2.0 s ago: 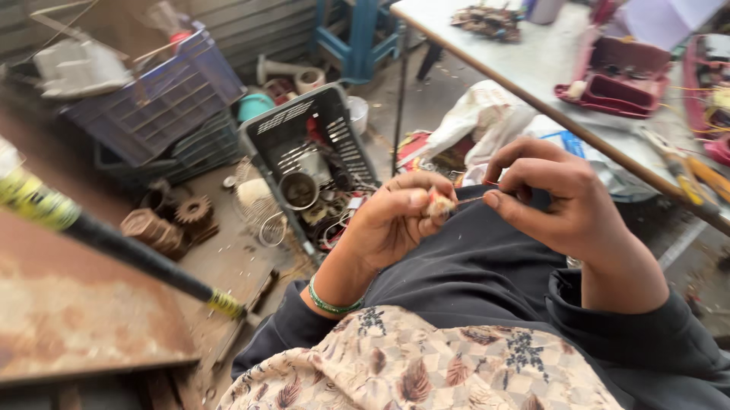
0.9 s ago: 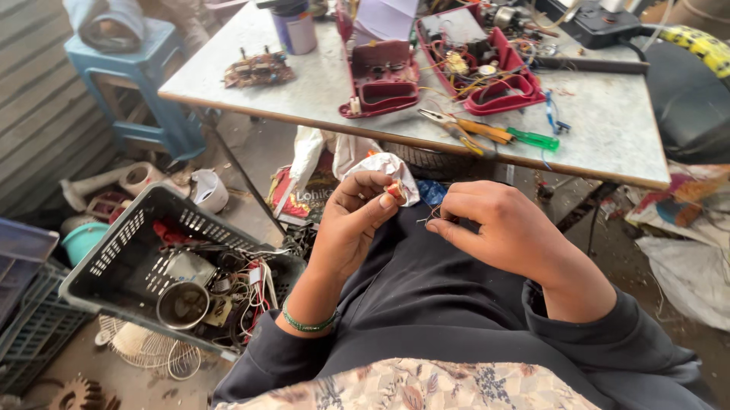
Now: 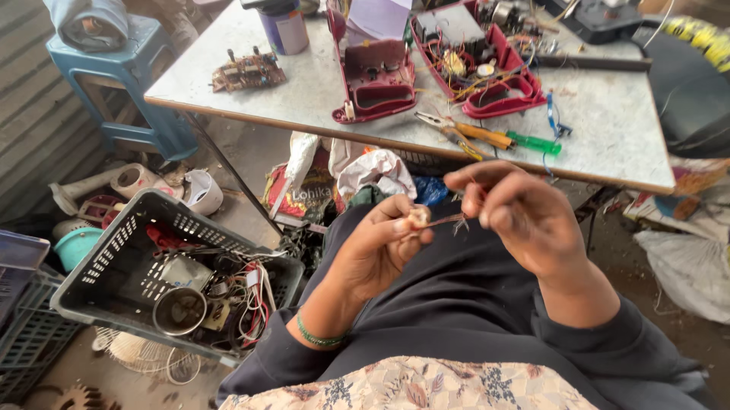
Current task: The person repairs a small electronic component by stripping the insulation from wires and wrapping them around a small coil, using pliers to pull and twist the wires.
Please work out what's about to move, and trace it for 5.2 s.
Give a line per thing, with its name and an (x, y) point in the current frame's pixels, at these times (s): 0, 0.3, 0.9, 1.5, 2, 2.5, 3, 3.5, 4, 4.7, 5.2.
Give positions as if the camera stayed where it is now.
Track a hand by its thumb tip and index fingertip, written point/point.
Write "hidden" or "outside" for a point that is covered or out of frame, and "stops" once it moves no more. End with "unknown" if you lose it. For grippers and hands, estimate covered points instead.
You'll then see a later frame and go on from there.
small copper coil on white bobbin: (419, 216) (403, 200) (438, 223) (459, 178) (453, 213) (449, 212) (434, 201) (427, 199) (436, 193) (418, 188) (402, 166)
thin copper wire strand: (452, 220) (429, 241) (462, 200) (476, 199) (470, 207) (472, 215) (456, 211) (459, 197) (467, 183) (471, 184) (486, 162)
left hand: (406, 221)/(407, 212) (396, 208)/(404, 181) (433, 231)/(437, 211) (455, 186)/(458, 169) (448, 212)/(456, 207) (439, 203)/(451, 207) (424, 197)/(438, 195) (428, 201)/(425, 192) (436, 201)/(445, 186) (414, 189)/(423, 179) (399, 171)/(406, 155)
right hand: (504, 218)/(488, 222) (445, 244)/(445, 247) (514, 144)/(502, 167) (490, 222)/(498, 228) (469, 219)/(474, 199) (468, 205)/(477, 195) (452, 196)/(460, 188) (469, 198)/(475, 198) (505, 163)/(496, 182) (507, 173)/(504, 187) (581, 167)/(560, 174)

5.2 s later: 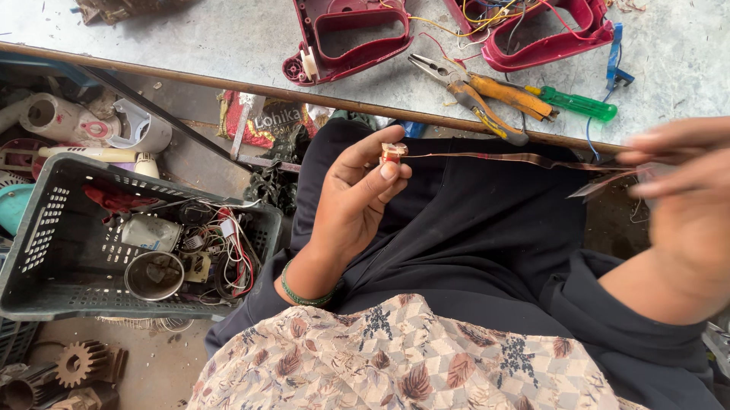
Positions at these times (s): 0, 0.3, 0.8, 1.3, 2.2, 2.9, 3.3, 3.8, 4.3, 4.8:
small copper coil on white bobbin: (392, 154) (387, 158) (348, 148) (431, 184) (423, 177) (404, 168) (387, 177) (381, 166) (394, 174) (397, 199)
orange-handled pliers: (478, 92) (478, 92) (478, 92) (478, 92) (459, 91) (526, 119) (424, 200) (414, 210) (411, 213) (414, 224)
thin copper wire strand: (525, 159) (480, 146) (468, 156) stops
left hand: (389, 167)/(395, 131) (389, 171)/(376, 142) (342, 158)/(339, 124) (413, 184)/(435, 166) (409, 186)/(420, 159) (393, 183)/(396, 154) (388, 195)/(370, 173) (372, 181)/(373, 162) (386, 191)/(384, 162) (395, 218)/(386, 193)
right hand: (690, 184)/(643, 180) (677, 170)/(668, 174) (636, 144)/(644, 142) (522, 115)/(522, 97) (509, 100)/(510, 87) (565, 131)/(543, 82) (468, 197)/(442, 168) (424, 240)/(431, 170) (431, 225)/(428, 171) (407, 296)/(426, 183)

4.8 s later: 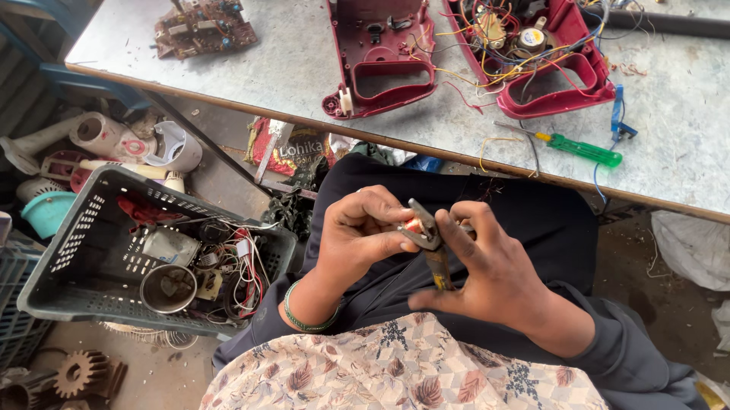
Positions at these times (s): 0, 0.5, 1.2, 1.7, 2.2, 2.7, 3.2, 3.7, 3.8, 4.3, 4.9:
small copper coil on white bobbin: (413, 225) (401, 220) (415, 204) (415, 207) (416, 211) (419, 197) (326, 222) (242, 274) (239, 277) (284, 306) (321, 323)
orange-handled pliers: (431, 243) (439, 238) (446, 218) (439, 208) (453, 222) (451, 206) (476, 236) (563, 375) (559, 388) (573, 392) (595, 399)
left hand: (410, 243)/(403, 219) (405, 231)/(396, 205) (417, 216)/(409, 201) (418, 217)/(409, 204) (423, 219)/(410, 204) (419, 210)/(411, 194) (317, 226)/(319, 220) (234, 283)/(237, 275) (231, 285)/(233, 275) (294, 306)/(283, 296) (319, 323)/(311, 308)
right hand: (414, 318)/(442, 210) (434, 260)/(437, 198) (444, 243)/(432, 181) (441, 231)/(446, 194) (433, 227)/(445, 203) (429, 223)/(436, 197) (467, 266)/(454, 210) (561, 361)/(570, 338) (556, 367)/(565, 342) (596, 382)/(605, 349) (603, 383)/(607, 346)

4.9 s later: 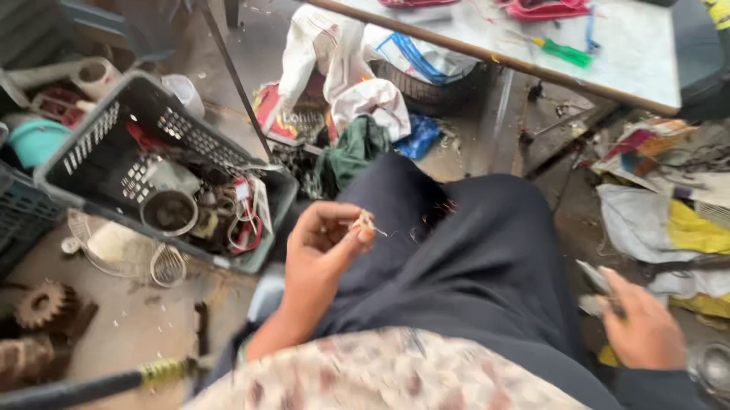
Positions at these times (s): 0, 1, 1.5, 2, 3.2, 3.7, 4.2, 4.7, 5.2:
small copper coil on white bobbin: (364, 221) (450, 291) (431, 301) (420, 299) (452, 317) (452, 329) (455, 320) (451, 321) (453, 326)
orange-handled pliers: (602, 290) (676, 280) (515, 340) (454, 330) (468, 323) (472, 331) (463, 311) (480, 333) (462, 339)
left hand: (362, 220)/(353, 208) (441, 307)/(436, 275) (429, 317)/(420, 288) (410, 308)/(411, 289) (451, 331)/(447, 309) (464, 346)/(451, 329) (454, 333)/(450, 311) (453, 334)/(446, 322) (483, 361)/(477, 338)
right hand: (599, 300)/(603, 266) (701, 279)/(649, 229) (551, 355)/(477, 302) (457, 348)/(443, 300) (458, 349)/(461, 313) (471, 331)/(480, 301) (451, 340)/(441, 314) (450, 366)/(480, 305) (454, 347)/(472, 325)

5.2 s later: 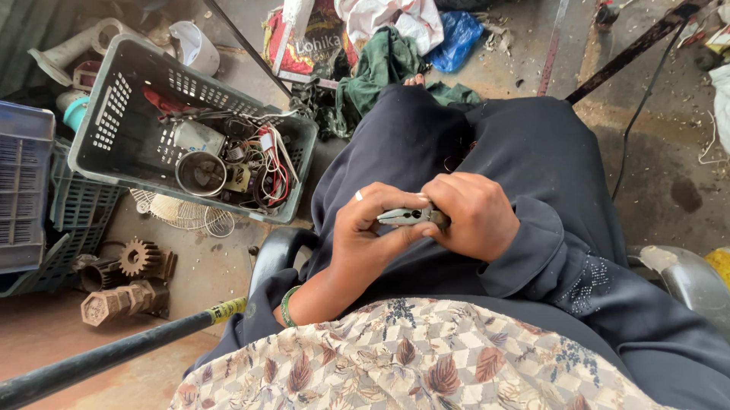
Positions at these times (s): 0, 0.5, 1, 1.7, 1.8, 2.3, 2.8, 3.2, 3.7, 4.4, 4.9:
small copper coil on white bobbin: (402, 197) (404, 202) (407, 207) (403, 192) (403, 194) (402, 194) (402, 195) (400, 195) (380, 183) (382, 187) (391, 199)
orange-handled pliers: (419, 216) (429, 214) (429, 206) (420, 193) (420, 194) (418, 194) (420, 196) (420, 199) (410, 205) (405, 204) (406, 213)
left hand: (433, 231)/(422, 204) (442, 234)/(430, 205) (420, 219)/(405, 197) (407, 208)/(393, 191) (408, 207)/(394, 190) (407, 203)/(394, 188) (410, 209)/(395, 188) (410, 205)/(402, 194) (386, 185)/(391, 195) (371, 184)/(382, 208) (384, 191)/(395, 221)
right hand: (413, 226)/(427, 199) (420, 215)/(439, 189) (413, 223)/(410, 212) (403, 214)/(401, 151) (404, 213)/(417, 140) (409, 214)/(403, 169) (409, 209)/(422, 200) (409, 222)/(407, 202) (429, 207)/(396, 199) (415, 229)/(409, 189) (416, 240)/(406, 202)

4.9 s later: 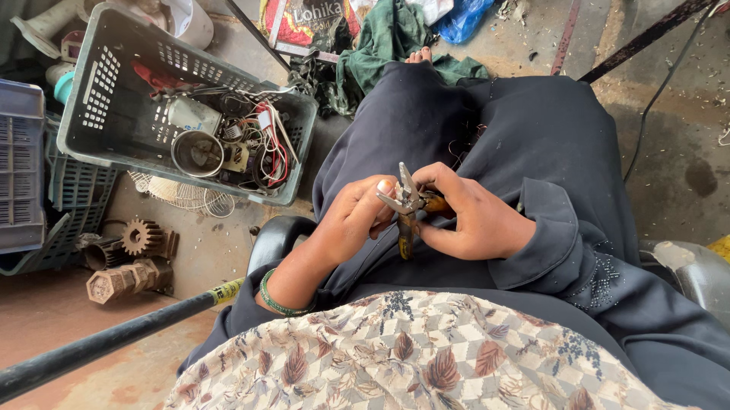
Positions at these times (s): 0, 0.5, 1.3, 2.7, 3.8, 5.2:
small copper coil on white bobbin: (394, 188) (399, 198) (287, 119) (343, 151) (363, 177) (415, 184)
orange-handled pliers: (409, 207) (417, 206) (426, 206) outside outside outside
thin copper wire strand: (467, 140) (467, 140) (467, 140) (371, 222) (412, 197) (431, 224)
left hand: (385, 179)/(397, 211) (390, 193)/(402, 214) (295, 130)/(317, 111) (337, 162)/(347, 135) (358, 185)/(349, 167) (404, 187)/(399, 166)
right hand: (420, 231)/(409, 191) (430, 197)/(420, 176) (431, 210)/(414, 181) outside (520, 176)/(496, 165) (472, 179)/(460, 164)

